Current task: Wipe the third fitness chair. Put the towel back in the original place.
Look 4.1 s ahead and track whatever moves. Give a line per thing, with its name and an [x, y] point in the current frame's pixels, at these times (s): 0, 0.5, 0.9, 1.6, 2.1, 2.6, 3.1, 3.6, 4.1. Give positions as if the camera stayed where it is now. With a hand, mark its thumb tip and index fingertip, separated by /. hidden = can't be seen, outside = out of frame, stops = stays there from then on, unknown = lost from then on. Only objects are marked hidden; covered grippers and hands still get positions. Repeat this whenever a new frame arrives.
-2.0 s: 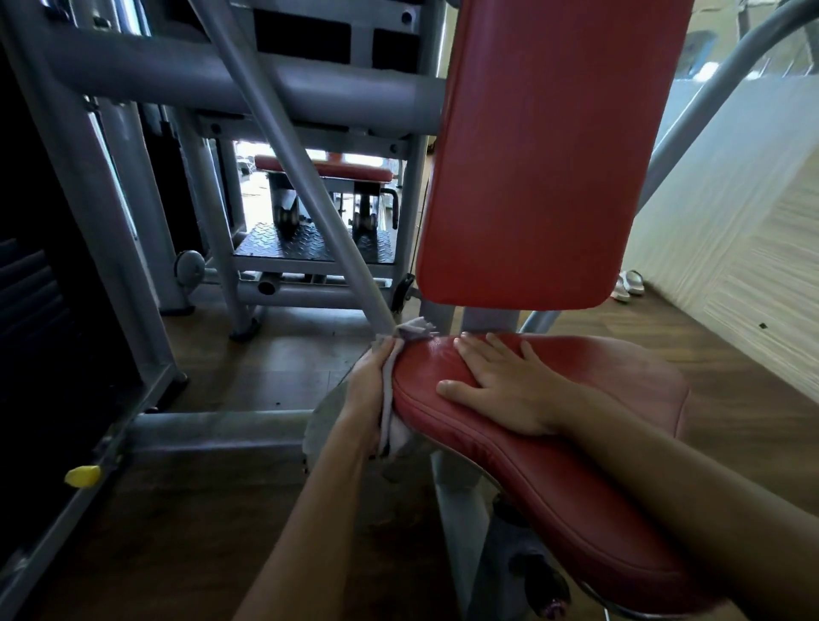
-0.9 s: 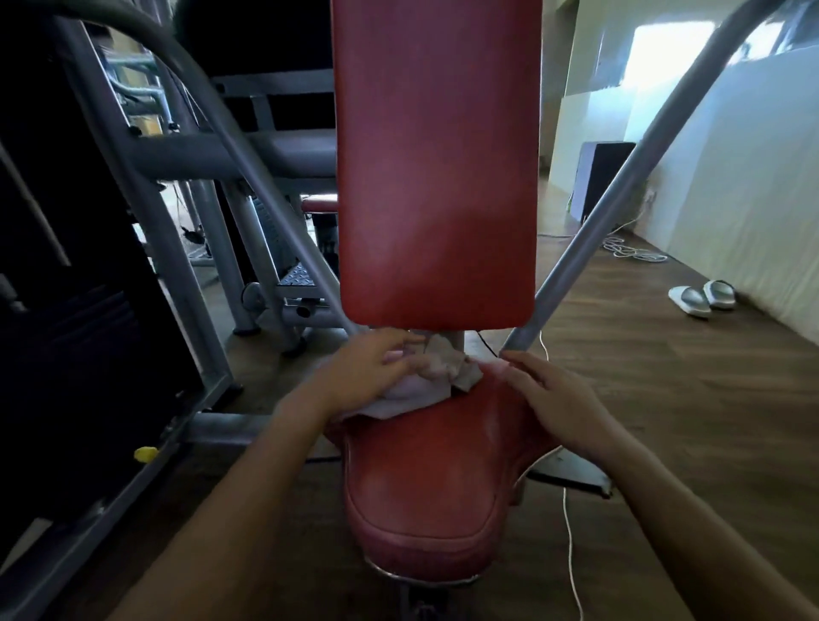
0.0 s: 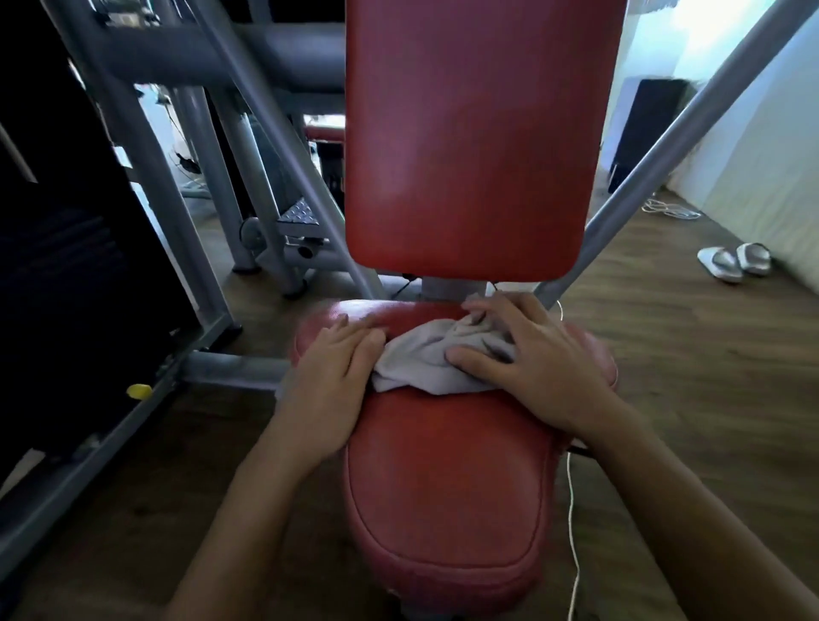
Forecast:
light gray towel: [442, 356] [420, 341] [474, 274] hidden hidden hidden outside outside outside
left hand: [374, 333]/[390, 327] [349, 329]/[363, 329] [361, 264]/[374, 266] unknown
right hand: [451, 356]/[460, 310] [432, 333]/[451, 327] [503, 264]/[491, 255] unknown

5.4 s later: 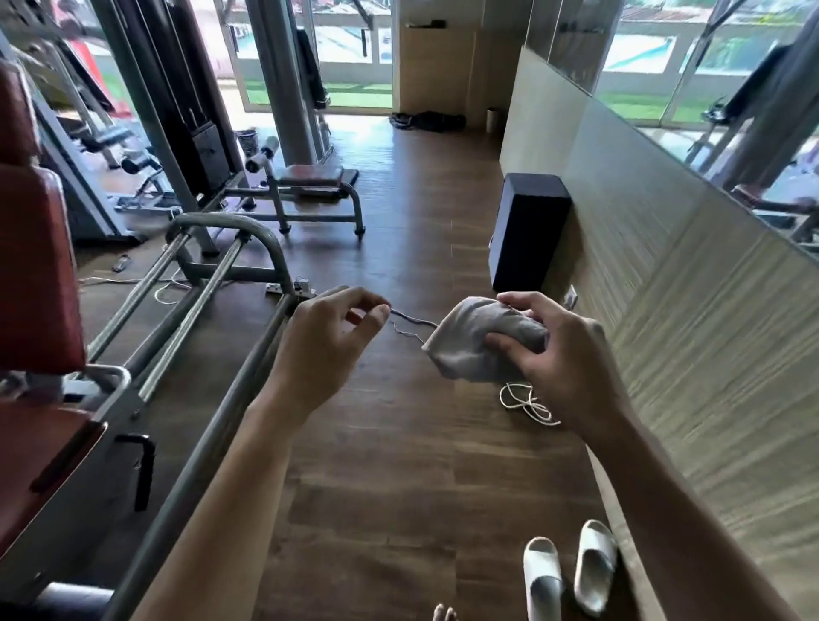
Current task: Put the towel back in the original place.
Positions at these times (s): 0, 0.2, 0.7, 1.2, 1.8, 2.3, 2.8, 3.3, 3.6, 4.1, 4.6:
light gray towel: [481, 339] [485, 265] [459, 168] [448, 122] [465, 102] [485, 87] [521, 91] [531, 86] [528, 85] [529, 97] [521, 138]
left hand: [384, 306]/[389, 310] [408, 239]/[412, 242] [411, 156]/[413, 159] [415, 109]/[416, 114] [439, 93]/[441, 95] [468, 82]/[470, 84] [513, 94]/[517, 91] [544, 81]/[543, 80] [542, 75]/[540, 76] [533, 97]/[530, 98] [521, 135]/[521, 130]
right hand: [484, 339]/[497, 297] [487, 264]/[496, 233] [458, 167]/[466, 149] [449, 120]/[454, 110] [466, 101]/[470, 92] [486, 85]/[492, 81] [525, 84]/[530, 85] [537, 82]/[540, 87] [540, 86]/[539, 84] [533, 93]/[535, 92] [530, 141]/[529, 142]

